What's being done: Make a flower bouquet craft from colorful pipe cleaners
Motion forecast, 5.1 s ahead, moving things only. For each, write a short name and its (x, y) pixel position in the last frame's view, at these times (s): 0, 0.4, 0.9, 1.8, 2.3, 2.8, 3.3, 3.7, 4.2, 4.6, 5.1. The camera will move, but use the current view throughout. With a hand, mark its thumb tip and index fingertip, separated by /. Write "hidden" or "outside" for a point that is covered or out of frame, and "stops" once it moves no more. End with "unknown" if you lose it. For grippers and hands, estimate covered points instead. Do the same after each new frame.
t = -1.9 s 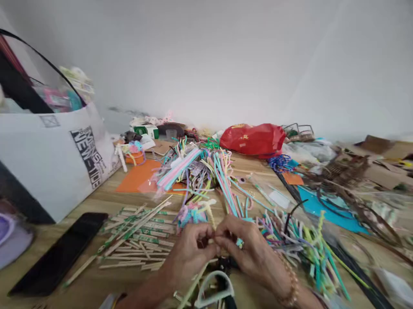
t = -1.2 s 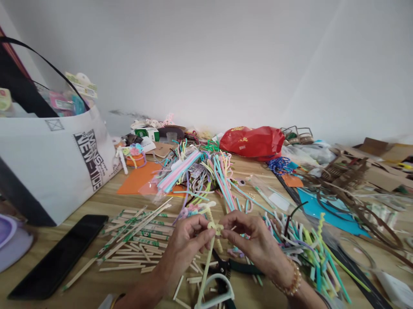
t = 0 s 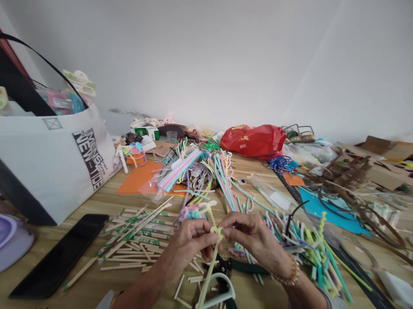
pale yellow pipe cleaner flower: (217, 234) (218, 233) (223, 246) (219, 243) (220, 249) (220, 241) (210, 219) (215, 226) (215, 229) (216, 233) (217, 238)
left hand: (224, 235)/(219, 245) (222, 233)/(217, 242) (226, 246)/(224, 254) (218, 243)/(217, 256) (228, 254)/(221, 259) (227, 246)/(224, 250) (213, 224)/(210, 216) (221, 232)/(217, 236) (204, 246)/(220, 242) (212, 235)/(214, 246) (221, 241)/(214, 246)
right hand: (222, 231)/(218, 235) (220, 233)/(218, 233) (227, 248)/(223, 245) (223, 238)/(228, 249) (230, 251)/(231, 259) (223, 240)/(226, 242) (224, 246)/(210, 241) (225, 239)/(222, 241) (222, 232)/(217, 237) (220, 234)/(217, 238) (223, 237)/(222, 244)

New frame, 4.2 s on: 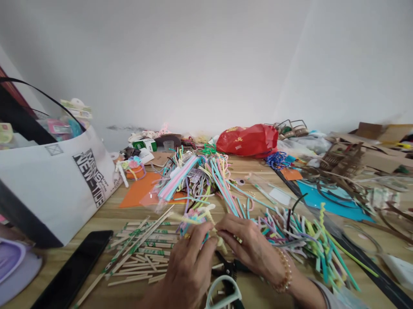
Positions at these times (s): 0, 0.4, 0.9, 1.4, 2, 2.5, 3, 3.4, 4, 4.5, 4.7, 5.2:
pale yellow pipe cleaner flower: (213, 231) (214, 234) (215, 239) (215, 239) (214, 235) (218, 243) (217, 241) (219, 242) (209, 225) (207, 224) (207, 224) (219, 243)
left hand: (204, 249)/(219, 243) (210, 237)/(213, 248) (219, 242)/(214, 247) (218, 242)/(216, 249) (217, 238)/(215, 241) (213, 244)/(221, 250) (222, 246)/(216, 247) (226, 249)/(222, 254) (210, 230)/(207, 225) (208, 226)/(205, 225) (210, 228)/(207, 223) (216, 244)/(220, 250)
right hand: (219, 234)/(215, 239) (218, 236)/(216, 240) (221, 238)/(221, 245) (220, 234)/(222, 243) (223, 220)/(226, 238) (218, 234)/(224, 246) (223, 241)/(226, 251) (221, 242)/(225, 246) (221, 247)/(217, 243) (221, 247)/(208, 251) (222, 245)/(217, 249) (218, 228)/(220, 236)

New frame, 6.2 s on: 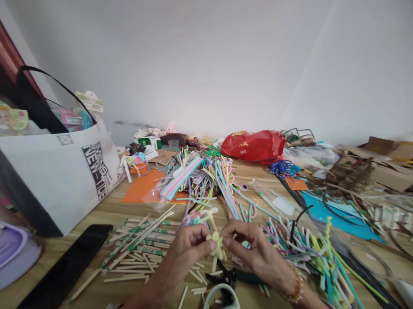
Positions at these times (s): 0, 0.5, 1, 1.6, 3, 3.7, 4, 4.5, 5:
pale yellow pipe cleaner flower: (216, 241) (216, 238) (225, 254) (218, 246) (218, 237) (219, 241) (220, 247) (224, 246) (227, 244)
left hand: (219, 244)/(213, 249) (220, 241)/(215, 247) (213, 253)/(225, 258) (224, 249)/(220, 248) (222, 242)/(219, 251) (213, 243)/(221, 242) (218, 250)/(214, 258) (225, 249)/(221, 258) (226, 252)/(228, 256)
right hand: (222, 240)/(223, 249) (225, 229)/(228, 251) (222, 242)/(229, 258) (224, 249)/(228, 258) (227, 247)/(231, 260) (224, 242)/(227, 252) (228, 243)/(227, 248) (233, 254)/(235, 264) (234, 247)/(231, 247)

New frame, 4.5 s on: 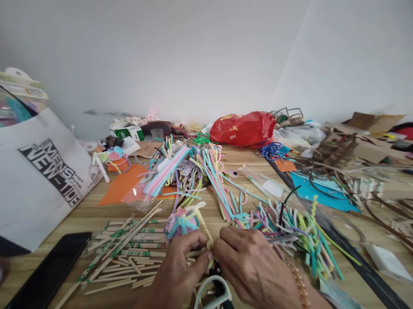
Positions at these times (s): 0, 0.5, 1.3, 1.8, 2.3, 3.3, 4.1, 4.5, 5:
pale yellow pipe cleaner flower: (210, 247) (214, 244) (214, 250) (209, 250) (211, 256) (217, 252) (213, 258) (210, 243) (209, 249)
left hand: (212, 250)/(208, 261) (213, 252)/(216, 256) (223, 254)/(220, 254) (215, 258)/(213, 265) (223, 259)/(219, 262) (223, 255)/(221, 247) (225, 257)/(220, 254) (216, 245)/(211, 250) (218, 250)/(213, 254)
right hand: (221, 256)/(222, 266) (222, 248)/(218, 249) (222, 252)/(225, 262) (220, 256)/(216, 264) (223, 253)/(220, 264) (223, 245)/(218, 253) (219, 250)/(219, 260) (218, 249)/(218, 250) (219, 248)/(224, 263)

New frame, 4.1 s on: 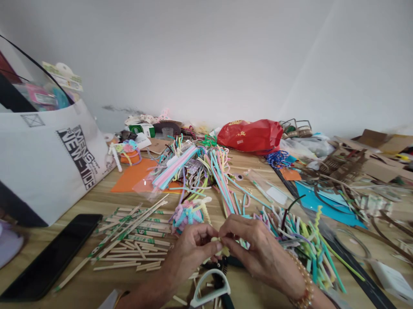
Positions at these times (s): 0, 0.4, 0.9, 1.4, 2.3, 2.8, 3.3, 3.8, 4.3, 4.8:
pale yellow pipe cleaner flower: (217, 245) (216, 231) (215, 236) (214, 229) (215, 225) (217, 224) (217, 225) (214, 225) (215, 229) (222, 219)
left hand: (230, 244)/(224, 244) (222, 233)/(216, 238) (223, 238)/(218, 242) (219, 229)/(214, 232) (219, 228)/(217, 227) (222, 230)/(220, 228) (221, 226)/(222, 233) (223, 229)/(217, 236) (219, 233)/(215, 239) (222, 231)/(223, 241)
right hand: (224, 239)/(223, 247) (223, 237)/(223, 239) (224, 236)/(228, 250) (220, 236)/(227, 247) (226, 220)/(231, 246) (223, 221)/(226, 235) (222, 223)/(222, 230) (221, 229)/(222, 242) (219, 231)/(225, 244) (226, 219)/(231, 232)

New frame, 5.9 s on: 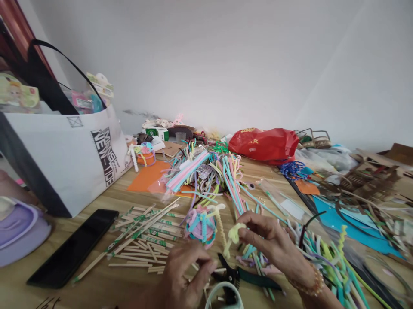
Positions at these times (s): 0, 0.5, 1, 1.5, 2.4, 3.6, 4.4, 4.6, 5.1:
pale yellow pipe cleaner flower: (235, 233) (209, 220) (200, 229) (196, 237) (200, 228) (197, 234) (203, 235) stops
left hand: (215, 261)/(213, 274) (207, 247)/(199, 204) (205, 245)/(199, 206) (204, 246)/(198, 210) (204, 249)/(198, 210) (204, 248)/(199, 210) (200, 229)/(204, 210) (199, 233)/(200, 210) (200, 228)/(201, 209)
right hand: (238, 231)/(236, 235) (216, 224)/(214, 228) (209, 236)/(201, 234) (205, 242)/(200, 244) (210, 229)/(204, 231) (207, 232)/(202, 239) (212, 223)/(211, 226) (219, 222)/(218, 227) (211, 232)/(211, 235)

